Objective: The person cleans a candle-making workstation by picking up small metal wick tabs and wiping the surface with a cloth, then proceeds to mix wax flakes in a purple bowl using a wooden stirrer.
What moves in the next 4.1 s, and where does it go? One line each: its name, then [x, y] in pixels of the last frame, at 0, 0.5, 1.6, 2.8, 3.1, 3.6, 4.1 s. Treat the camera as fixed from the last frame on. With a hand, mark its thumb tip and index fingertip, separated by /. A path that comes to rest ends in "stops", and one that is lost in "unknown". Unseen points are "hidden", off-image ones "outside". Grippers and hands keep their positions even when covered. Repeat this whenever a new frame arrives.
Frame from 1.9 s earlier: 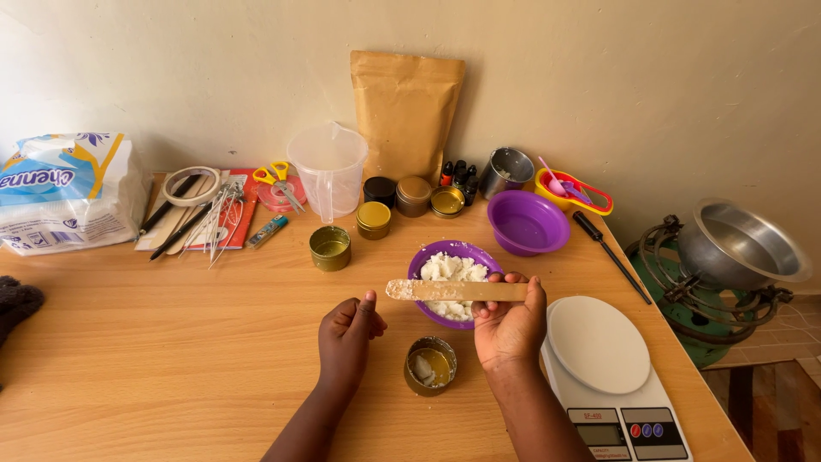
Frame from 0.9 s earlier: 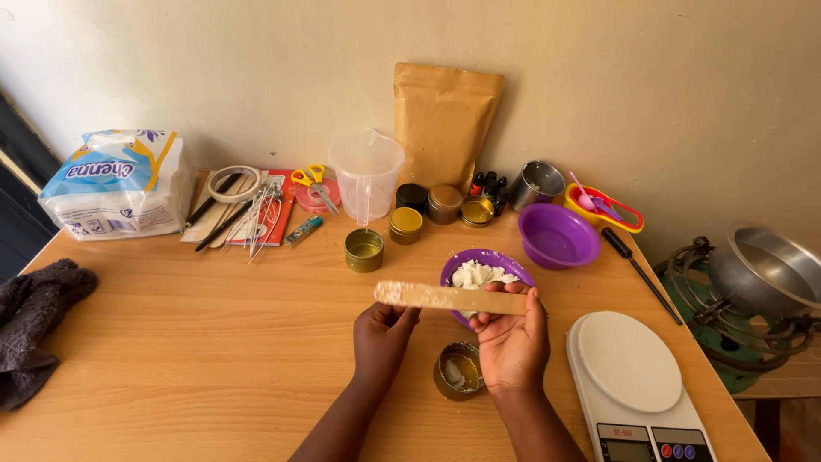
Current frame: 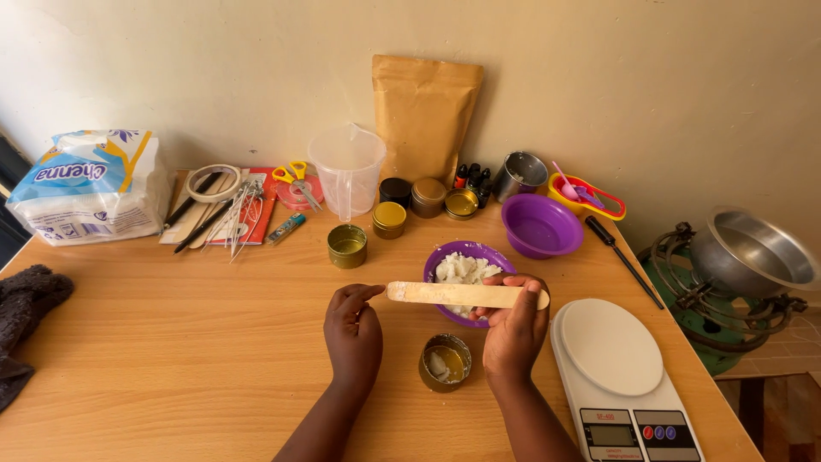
flat wooden stirrer: [467, 295] [464, 300] [515, 301] [495, 362] [506, 357] [490, 324] [484, 327]
open gold tin with wax residue: [445, 363] [445, 363] [445, 363] [444, 352] [443, 350] [416, 322] [412, 313]
left hand: [362, 314]/[384, 291] [362, 319]/[386, 311] [426, 337]/[428, 320] [450, 373]/[451, 320] [447, 371]/[452, 319] [422, 344]/[415, 294] [417, 332]/[412, 286]
right hand: [536, 284]/[508, 287] [526, 283]/[499, 288] [599, 290]/[572, 287] [546, 371]/[509, 366] [576, 374]/[529, 362] [525, 331]/[504, 321] [527, 338]/[503, 325]

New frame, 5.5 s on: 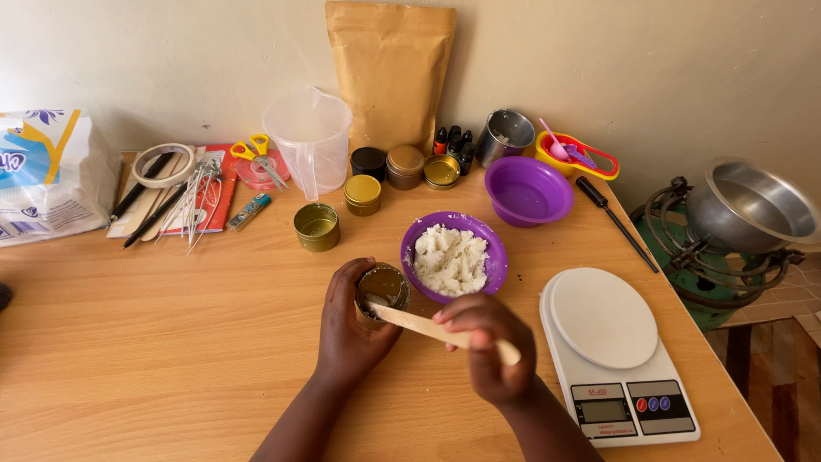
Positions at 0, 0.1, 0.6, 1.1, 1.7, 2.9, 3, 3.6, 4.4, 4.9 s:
flat wooden stirrer: [440, 331] [439, 333] [438, 323] [452, 299] [436, 288] [501, 269] [488, 284] [423, 312] [428, 318] [425, 332]
open gold tin with wax residue: [382, 294] [381, 293] [383, 296] [384, 294] [373, 285] [363, 284] [364, 283] [370, 286] [372, 291] [374, 293]
left hand: [397, 311]/[373, 263] [393, 312]/[373, 263] [387, 318]/[378, 266] [386, 315]/[380, 265] [381, 306]/[360, 254] [383, 300]/[345, 255] [385, 298]/[345, 255] [389, 306]/[357, 261] [391, 311]/[361, 263] [397, 310]/[359, 264]
right hand: [483, 336]/[455, 330] [474, 352]/[449, 336] [455, 348]/[439, 330] [507, 270]/[472, 287] [502, 263]/[464, 277] [570, 294]/[530, 273] [557, 292]/[520, 287] [428, 318]/[428, 336] [440, 335]/[436, 342] [466, 338]/[446, 346]

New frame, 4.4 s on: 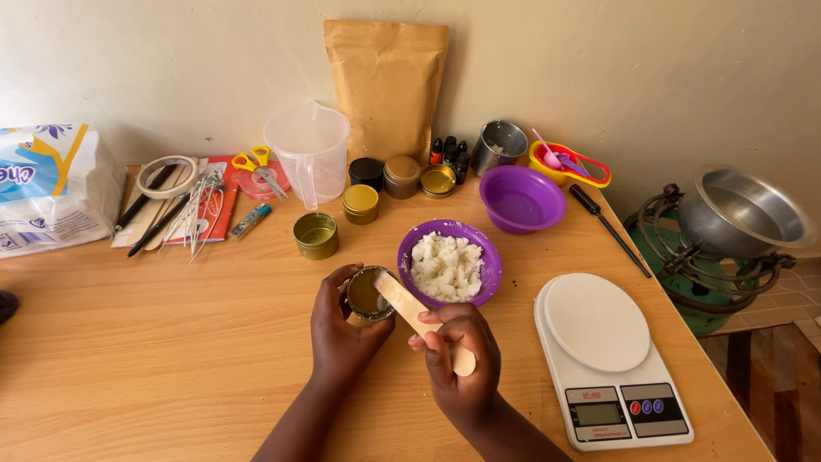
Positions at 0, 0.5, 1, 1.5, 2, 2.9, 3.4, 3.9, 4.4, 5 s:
flat wooden stirrer: [423, 320] [421, 333] [410, 335] [419, 325] [418, 321] [425, 324] [450, 321] [436, 302] [456, 279] [425, 304]
open gold tin with wax residue: [371, 295] [373, 298] [371, 297] [368, 295] [372, 296] [377, 301] [394, 317] [373, 296] [355, 286] [364, 290]
left hand: [389, 315]/[360, 269] [395, 314]/[358, 270] [393, 316]/[357, 272] [391, 315]/[356, 275] [391, 317]/[358, 277] [386, 320]/[367, 277] [383, 338]/[399, 289] [389, 313]/[365, 267] [381, 306]/[341, 259] [374, 310]/[357, 266]
right hand: [435, 335]/[432, 343] [460, 338]/[441, 347] [447, 341]/[431, 358] [425, 351]/[432, 352] [436, 335]/[421, 331] [441, 367]/[433, 344] [490, 324]/[459, 329] [505, 272]/[466, 298] [542, 259]/[499, 276] [430, 321]/[421, 308]

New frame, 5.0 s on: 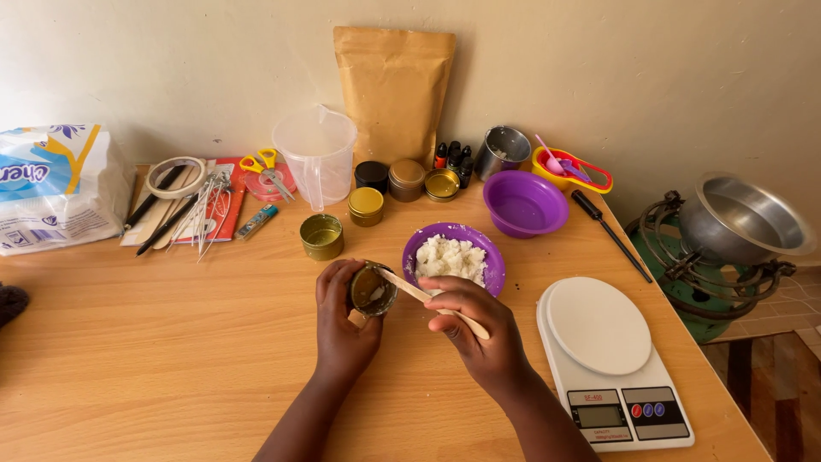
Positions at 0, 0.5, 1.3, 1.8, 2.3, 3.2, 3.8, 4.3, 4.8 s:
flat wooden stirrer: [432, 302] [433, 300] [427, 310] [434, 307] [432, 300] [502, 261] [503, 275] [506, 281] [467, 295]
left hand: [379, 309]/[364, 265] [381, 307]/[362, 264] [377, 307]/[367, 265] [370, 316]/[377, 268] [388, 306]/[366, 264] [384, 303]/[346, 263] [385, 305]/[348, 263] [385, 305]/[349, 264] [384, 309]/[364, 268]
right hand: [437, 318]/[427, 306] [443, 306]/[432, 306] [433, 317]/[421, 320] [438, 308]/[427, 315] [473, 271]/[436, 284] [557, 253]/[516, 256] [513, 275]/[495, 278] [508, 280]/[495, 290] [513, 273]/[484, 289]

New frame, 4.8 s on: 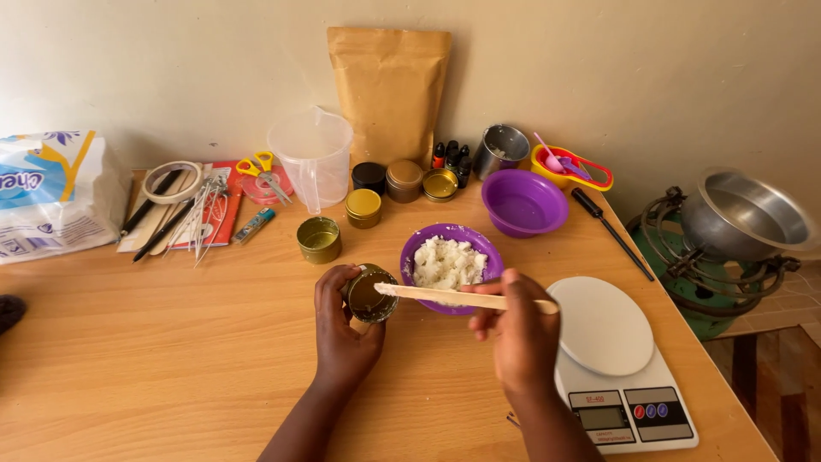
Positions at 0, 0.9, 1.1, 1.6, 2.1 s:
flat wooden stirrer: [464, 299] [446, 301] [455, 291] [441, 305] [449, 321]
open gold tin with wax residue: [371, 294] [383, 301] [374, 296] [381, 300] [389, 306]
left hand: [381, 313]/[359, 272] [386, 321]/[378, 279] [389, 314]/[363, 275] [392, 318]/[369, 277] [383, 327]/[387, 287]
right hand: [511, 276]/[481, 293] [487, 270]/[467, 287] [502, 267]/[479, 283] [467, 282]/[443, 299] [460, 298]/[444, 320]

